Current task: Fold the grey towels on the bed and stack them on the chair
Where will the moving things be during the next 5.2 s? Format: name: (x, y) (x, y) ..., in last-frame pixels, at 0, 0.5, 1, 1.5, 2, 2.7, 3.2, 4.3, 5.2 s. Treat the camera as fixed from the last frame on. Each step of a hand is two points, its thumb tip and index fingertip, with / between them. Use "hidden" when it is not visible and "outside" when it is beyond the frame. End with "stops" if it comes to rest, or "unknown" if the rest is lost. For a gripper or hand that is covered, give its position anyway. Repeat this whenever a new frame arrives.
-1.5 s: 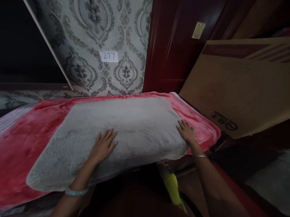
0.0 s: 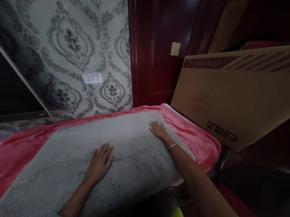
left hand: (111, 157)/(113, 148) (111, 157)/(112, 148) (110, 157)/(112, 148) (111, 155)/(112, 147) (112, 155)/(113, 146) (112, 155)/(113, 146) (113, 156)/(114, 146) (117, 161)/(118, 150) (51, 173)/(50, 162)
right hand: (149, 129)/(149, 124) (151, 122)/(151, 118) (154, 119)/(156, 116) (157, 135)/(158, 128) (169, 152)/(167, 143) (167, 154)/(166, 145) (173, 151)/(173, 143) (135, 158)/(134, 147) (127, 167)/(126, 155)

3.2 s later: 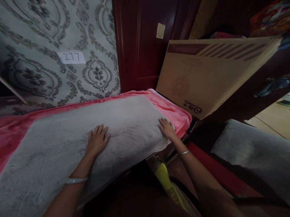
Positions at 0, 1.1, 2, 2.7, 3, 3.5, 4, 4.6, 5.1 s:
grey plush towel: (97, 136) (97, 136) (97, 136) (114, 143) (112, 142) (112, 142) (113, 141) (113, 142) (104, 150)
left hand: (107, 135)/(107, 128) (112, 138)/(111, 130) (43, 158)/(37, 150) (7, 183)/(8, 176) outside/(4, 179) outside/(1, 180) outside/(4, 179) outside/(4, 182) outside/(5, 192)
right hand: (158, 125)/(158, 120) (128, 134)/(126, 126) (122, 142)/(119, 134) (122, 142)/(120, 134) (123, 142)/(120, 135) (123, 142)/(121, 135) (151, 127)/(150, 122) (152, 127)/(150, 120) unknown

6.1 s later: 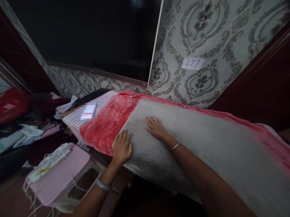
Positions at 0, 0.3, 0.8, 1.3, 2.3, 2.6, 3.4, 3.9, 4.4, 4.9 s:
left hand: (130, 143)/(132, 134) (130, 144)/(130, 136) (129, 144)/(130, 138) (129, 137)/(130, 136) (131, 137)/(134, 130) (131, 137)/(133, 130) (133, 135)/(134, 129) (133, 134)/(133, 128) (134, 133)/(133, 127) (158, 140)/(157, 130)
right hand: (145, 128)/(143, 121) (135, 136)/(130, 129) (134, 121)/(132, 115) (135, 117)/(133, 112) (138, 103)/(140, 100) (139, 103)/(140, 100) (145, 124)/(143, 117) (166, 125)/(164, 119) (205, 136)/(203, 130) (225, 147)/(224, 139)

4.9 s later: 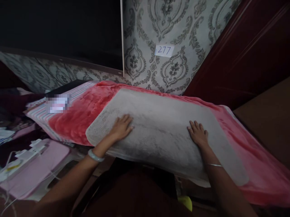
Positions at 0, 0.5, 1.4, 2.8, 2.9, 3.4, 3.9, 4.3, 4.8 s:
left hand: (131, 127)/(131, 118) (144, 133)/(143, 123) (152, 133)/(155, 124) (114, 109)/(113, 104) stops
right hand: (189, 127)/(190, 121) (189, 127)/(190, 122) (189, 127)/(189, 122) (175, 125)/(175, 119) (158, 130)/(156, 122) (160, 128)/(159, 120) (138, 135)/(136, 125) (152, 121)/(153, 114) (131, 131)/(129, 122)

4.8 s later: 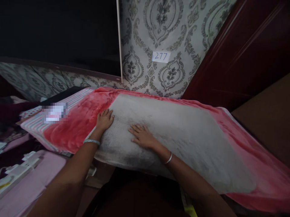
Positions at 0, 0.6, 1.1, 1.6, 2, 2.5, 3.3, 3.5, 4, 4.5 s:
left hand: (113, 115)/(112, 111) (112, 116)/(112, 111) (112, 116)/(112, 111) (107, 114)/(110, 110) (102, 111)/(106, 111) (101, 110)/(104, 112) (88, 111)/(95, 111) (83, 113)/(92, 112) stops
right hand: (131, 138)/(129, 129) (146, 122)/(149, 116) (123, 134)/(122, 125) (134, 123)/(137, 116) (112, 134)/(111, 125) (124, 121)/(127, 114) (115, 121)/(118, 114) (108, 129)/(107, 120) (106, 124)/(106, 117) (116, 120)/(117, 113)

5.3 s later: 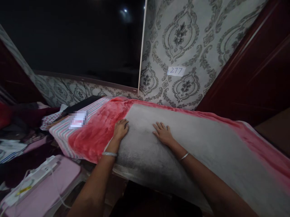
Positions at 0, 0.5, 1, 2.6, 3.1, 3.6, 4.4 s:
grey plush towel: (180, 151) (180, 151) (180, 151) (185, 146) stops
left hand: (130, 126)/(129, 123) (130, 125)/(130, 124) (121, 127)/(123, 124) (119, 129)/(121, 123) (120, 128)/(120, 123) (119, 128)/(120, 123) (121, 130)/(122, 126)
right hand: (154, 131)/(153, 125) (165, 132)/(164, 126) stops

